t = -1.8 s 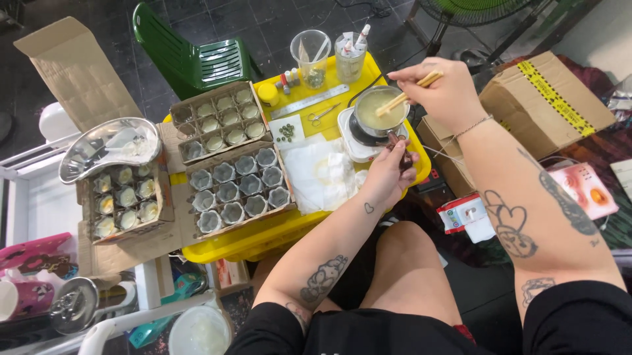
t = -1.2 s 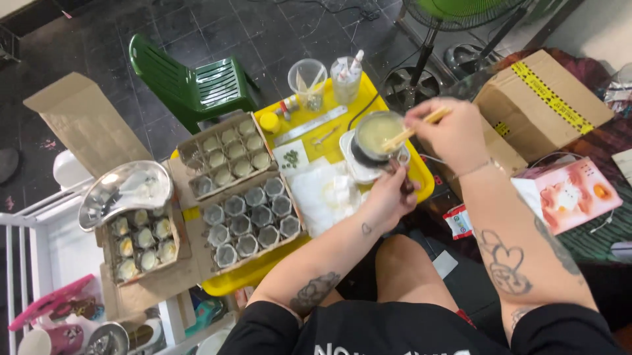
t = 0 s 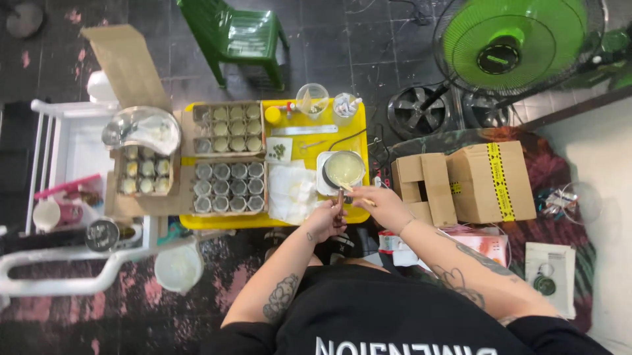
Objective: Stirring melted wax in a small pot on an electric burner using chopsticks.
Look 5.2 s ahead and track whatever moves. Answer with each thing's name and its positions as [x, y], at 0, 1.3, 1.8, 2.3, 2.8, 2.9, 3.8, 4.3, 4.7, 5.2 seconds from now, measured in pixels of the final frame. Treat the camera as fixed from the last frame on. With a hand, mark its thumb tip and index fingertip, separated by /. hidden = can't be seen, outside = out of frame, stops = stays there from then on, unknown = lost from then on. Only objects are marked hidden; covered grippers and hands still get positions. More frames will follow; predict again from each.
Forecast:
pair of wooden chopsticks: [357, 194] [378, 158] [366, 166] [358, 154] [360, 162] [354, 161] [358, 176] [358, 180] [354, 179] [355, 171]
left hand: [340, 203]/[344, 202] [360, 206]/[358, 198] [343, 196]/[343, 195] [365, 188]/[365, 192] [360, 194]/[359, 194] stops
right hand: [355, 204]/[349, 193] [381, 151]/[379, 156] [362, 165]/[361, 165] [355, 154]/[354, 156] [360, 165]/[358, 166] [354, 168]/[350, 165] [363, 186]/[351, 182] [365, 190]/[352, 187] [364, 190]/[352, 187] [358, 180]/[353, 175]

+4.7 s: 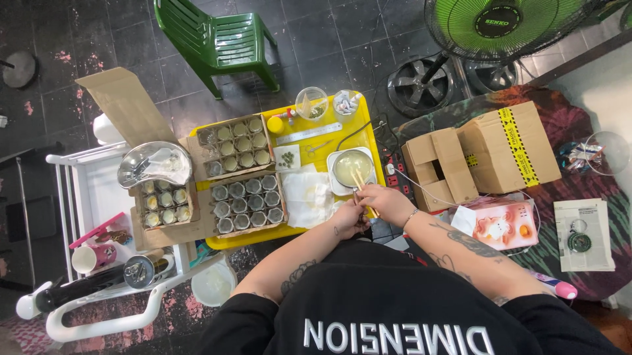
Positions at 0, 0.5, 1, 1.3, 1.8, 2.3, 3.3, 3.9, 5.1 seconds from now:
pair of wooden chopsticks: [364, 194] [366, 188] [369, 178] [381, 182] [391, 179] [399, 178] [381, 196] [386, 177] [381, 170]
right hand: [371, 206]/[361, 202] [368, 197]/[364, 192] [370, 177]/[370, 181] [383, 184]/[380, 183] [400, 176]/[398, 172] [413, 175]/[411, 170] [393, 213]/[381, 210] [389, 183]/[386, 177] [383, 176]/[378, 170]

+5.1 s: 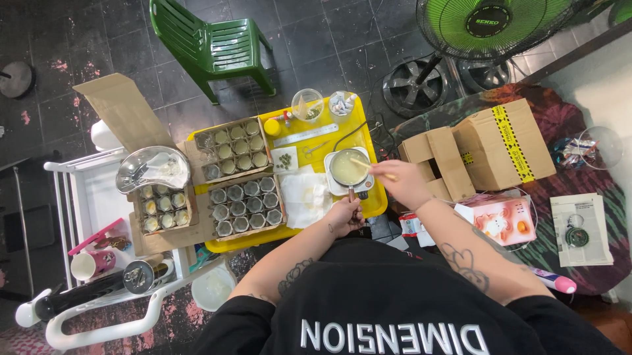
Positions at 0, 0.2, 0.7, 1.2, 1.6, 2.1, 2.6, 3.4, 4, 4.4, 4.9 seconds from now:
pair of wooden chopsticks: [373, 169] [375, 178] [369, 166] [361, 167] [368, 180] [368, 159] [379, 162] [374, 158] [369, 159] [370, 169] [362, 155]
right hand: [376, 175]/[371, 169] [377, 186]/[370, 185] [372, 171]/[368, 168] [363, 169]/[357, 166] [369, 180]/[365, 177] [370, 164]/[365, 159] [381, 163]/[376, 160] [377, 160]/[371, 156] [372, 162]/[366, 158] [372, 171]/[367, 171] [360, 153]/[357, 149]

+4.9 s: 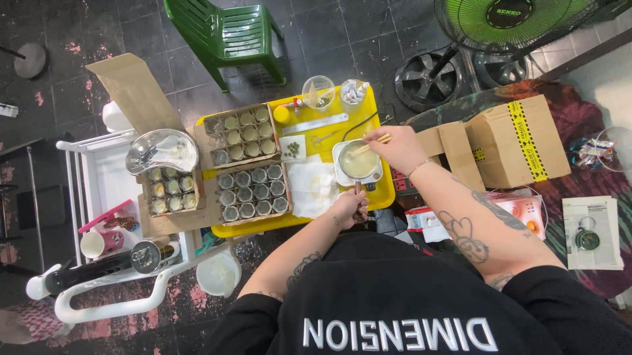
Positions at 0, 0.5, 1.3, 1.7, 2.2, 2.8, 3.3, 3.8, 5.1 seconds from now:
pair of wooden chopsticks: [372, 145] [360, 143] [369, 153] [376, 174] [366, 166] [368, 178] [379, 164] [368, 161] [366, 169]
right hand: [370, 142]/[367, 138] [356, 144]/[351, 142] [368, 157]/[362, 154] [381, 181]/[373, 181] [367, 173]/[361, 174] [371, 187]/[364, 186] [379, 169]/[374, 169] [370, 170]/[363, 170] [368, 176]/[362, 176]

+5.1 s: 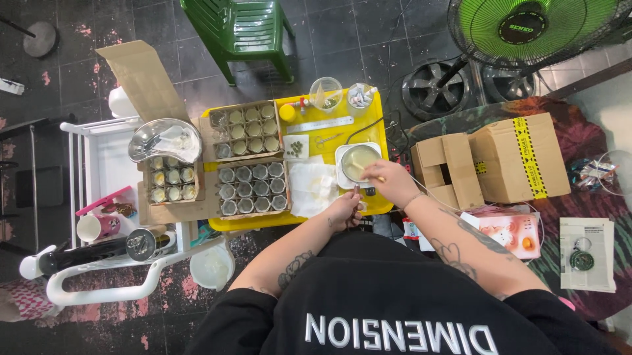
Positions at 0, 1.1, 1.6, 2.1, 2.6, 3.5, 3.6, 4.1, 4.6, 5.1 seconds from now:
pair of wooden chopsticks: [367, 172] [377, 174] [382, 165] [369, 171] [383, 179] [362, 177] [364, 169] [367, 180] [376, 179] [377, 165]
right hand: [369, 179]/[362, 178] [376, 178]/[370, 177] [382, 169]/[376, 167] [369, 176]/[363, 175] [382, 182]/[376, 178] [359, 181]/[352, 181] [363, 173]/[356, 174] [365, 186]/[357, 184] [374, 182]/[369, 181] [380, 169]/[375, 167]

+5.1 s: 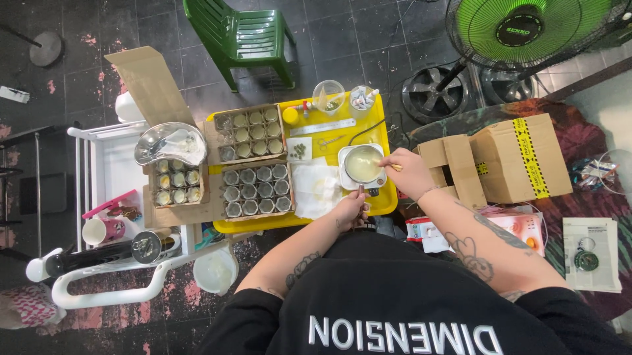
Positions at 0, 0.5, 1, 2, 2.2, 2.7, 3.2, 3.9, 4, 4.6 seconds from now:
pair of wooden chopsticks: [383, 164] [373, 164] [375, 176] [387, 156] [387, 170] [377, 157] [365, 167] stops
right hand: [386, 167]/[381, 166] [372, 170]/[367, 168] [374, 180]/[368, 178] [386, 159]/[381, 158] [386, 170]/[383, 170] [377, 160]/[372, 159] [362, 170]/[357, 171] [364, 169]/[357, 168] stops

